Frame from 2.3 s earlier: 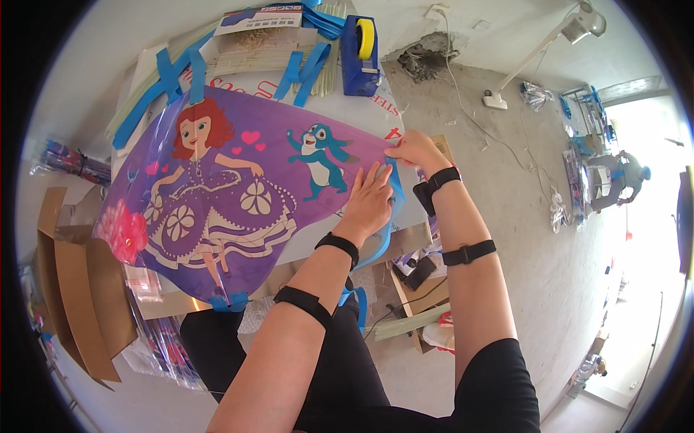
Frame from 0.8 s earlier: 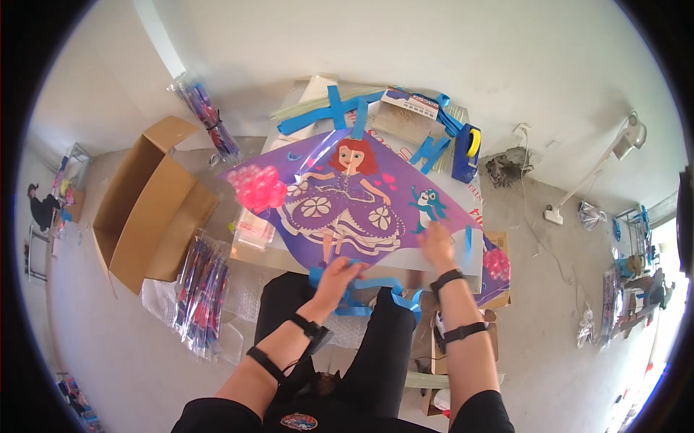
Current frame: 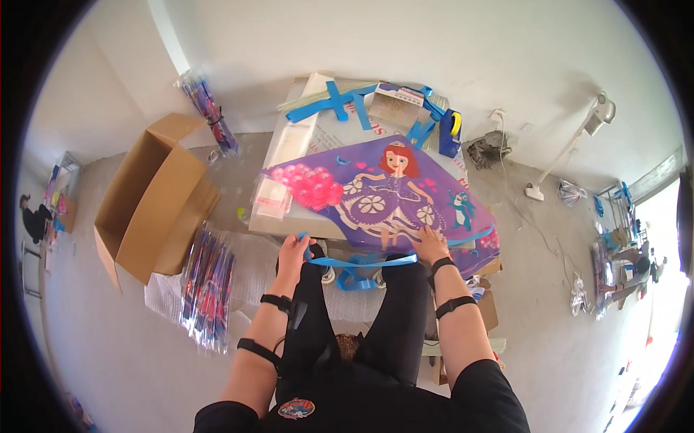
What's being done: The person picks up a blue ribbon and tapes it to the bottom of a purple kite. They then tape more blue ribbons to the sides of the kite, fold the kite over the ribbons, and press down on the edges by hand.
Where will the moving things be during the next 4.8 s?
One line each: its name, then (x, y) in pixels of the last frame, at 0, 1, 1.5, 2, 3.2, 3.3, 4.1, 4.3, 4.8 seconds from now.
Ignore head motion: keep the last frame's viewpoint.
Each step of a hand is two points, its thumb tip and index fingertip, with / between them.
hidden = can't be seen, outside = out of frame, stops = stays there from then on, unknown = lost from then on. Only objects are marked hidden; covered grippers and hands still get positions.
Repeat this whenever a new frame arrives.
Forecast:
narrow blue ribbon: (352, 263) (340, 241) (319, 233) (286, 218) (277, 230) stops
left hand: (307, 237)/(309, 239) (304, 215)/(298, 214) (305, 213)/(298, 215) (254, 193)/(256, 195) (279, 202)/(268, 196) (279, 202)/(268, 196) (276, 217)/(273, 197) stops
right hand: (414, 243)/(423, 228) (415, 242)/(428, 236) (324, 212)/(325, 198) unknown

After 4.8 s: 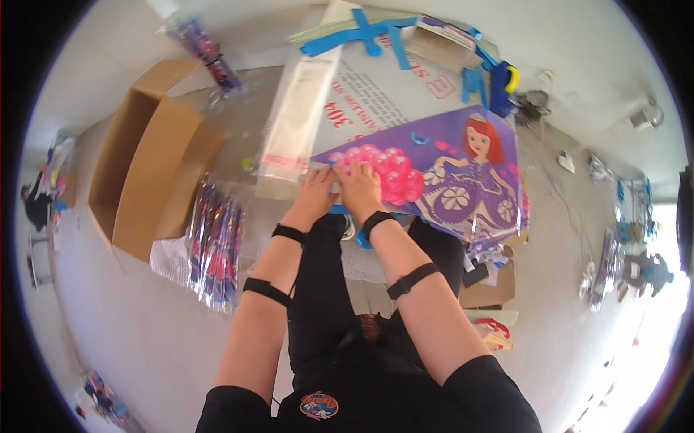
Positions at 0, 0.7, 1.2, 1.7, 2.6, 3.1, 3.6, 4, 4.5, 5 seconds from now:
piece of clear tape: hidden hidden hidden hidden hidden (505, 106) (503, 120) (464, 120) (335, 162) (332, 166)
right hand: (344, 189)/(337, 166) (344, 188)/(334, 168) (343, 188)/(334, 168) (341, 188)/(333, 169) (509, 104)/(509, 108) (508, 100)/(507, 101) (500, 123)/(502, 126) (462, 111)/(460, 110) (335, 160)/(335, 157) (333, 160)/(342, 158)

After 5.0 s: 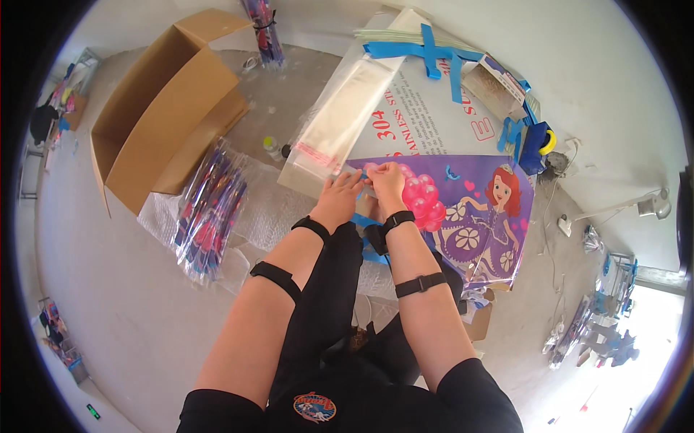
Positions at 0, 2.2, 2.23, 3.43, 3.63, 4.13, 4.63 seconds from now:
narrow blue ribbon: (362, 221) (354, 222) (355, 222) (358, 223) (362, 222) (359, 223) (375, 226)

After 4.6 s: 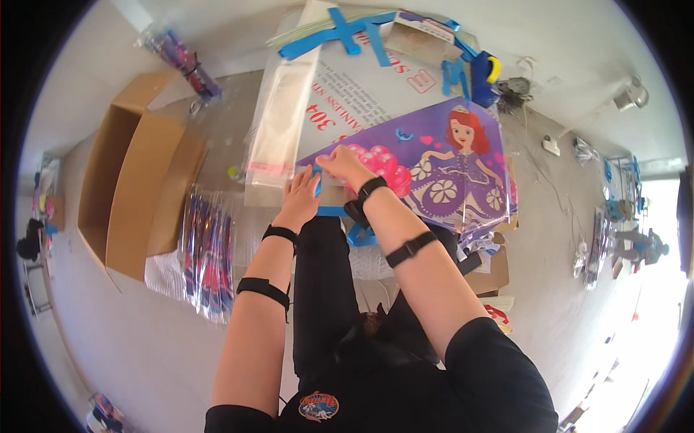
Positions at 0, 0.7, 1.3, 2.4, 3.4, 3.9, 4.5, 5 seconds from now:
purple princess kite: (450, 173) (443, 173) (503, 192) (442, 424) (458, 379) (511, 366) (469, 319) (396, 287)
narrow blue ribbon: (333, 211) (354, 231) (457, 358) stops
wide blue ribbon: (361, 235) (361, 235) (361, 235) hidden hidden hidden (460, 204) (435, 166)
left hand: (313, 200)/(314, 176) (312, 195)/(307, 170) (282, 245)/(273, 221) outside/(356, 415) (239, 315)/(235, 297) (489, 298)/(530, 290) (323, 209)/(353, 211) (185, 242)/(210, 260)
right hand: (319, 163)/(332, 159) (454, 189)/(459, 181) (530, 197)/(535, 185) (529, 324)/(530, 321) (505, 300)/(509, 297) (539, 271)/(545, 269) (527, 264)/(532, 251) (516, 279)/(492, 257)

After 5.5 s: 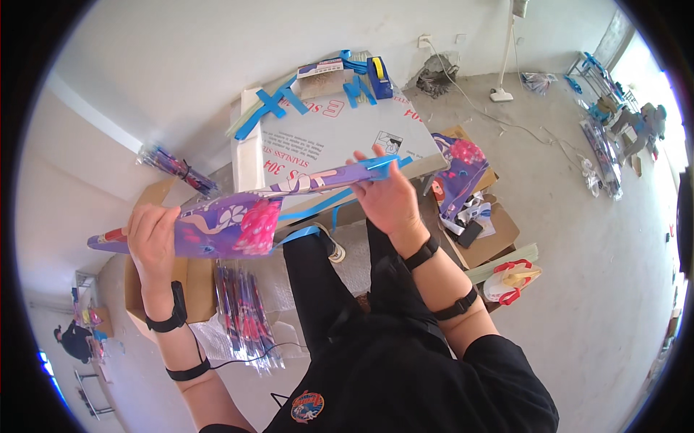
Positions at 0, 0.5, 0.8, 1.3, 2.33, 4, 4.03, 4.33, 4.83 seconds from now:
purple princess kite: (239, 219) (253, 221) (247, 228) (261, 219) (231, 17) (332, 156) stops
wide blue ribbon: (380, 166) (379, 172) (373, 162) (437, 155) (500, 84) (420, 145) stops
left hand: (172, 220)/(175, 210) (176, 224)/(177, 216) (172, 229)/(173, 222) (173, 223)/(174, 216) (163, 13)/(158, 8) (331, 202)/(328, 193) (332, 202)/(328, 193) (329, 193)/(319, 182) (330, 193)/(319, 182)
right hand: (397, 161)/(374, 147) (373, 175)/(359, 165) (381, 154)/(358, 148) (496, 152)/(487, 123) (521, 123)/(512, 110) (388, 182)/(383, 165) (389, 182)/(384, 166) (389, 183)/(384, 166) (362, 201)/(350, 183)

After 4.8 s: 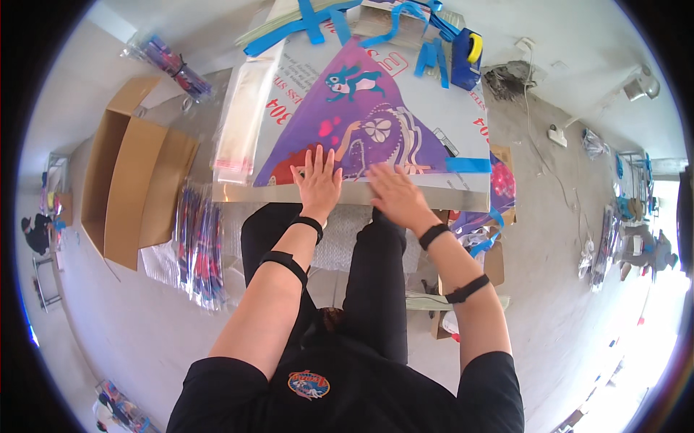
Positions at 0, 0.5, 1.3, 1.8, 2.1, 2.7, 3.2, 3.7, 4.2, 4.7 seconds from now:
wide blue ribbon: (470, 166) (470, 166) (470, 166) (466, 170) (482, 170) (438, 156) (482, 161) (527, 176) (507, 142) (384, 166)
right hand: (374, 202)/(370, 173) (393, 199)/(393, 171) (443, 189)/(461, 177) (488, 162)/(485, 164) (516, 174)/(514, 167) (383, 141)/(388, 131) (507, 146)/(504, 139) (595, 182)/(594, 175) (496, 119)/(496, 109) (326, 155)/(324, 151)

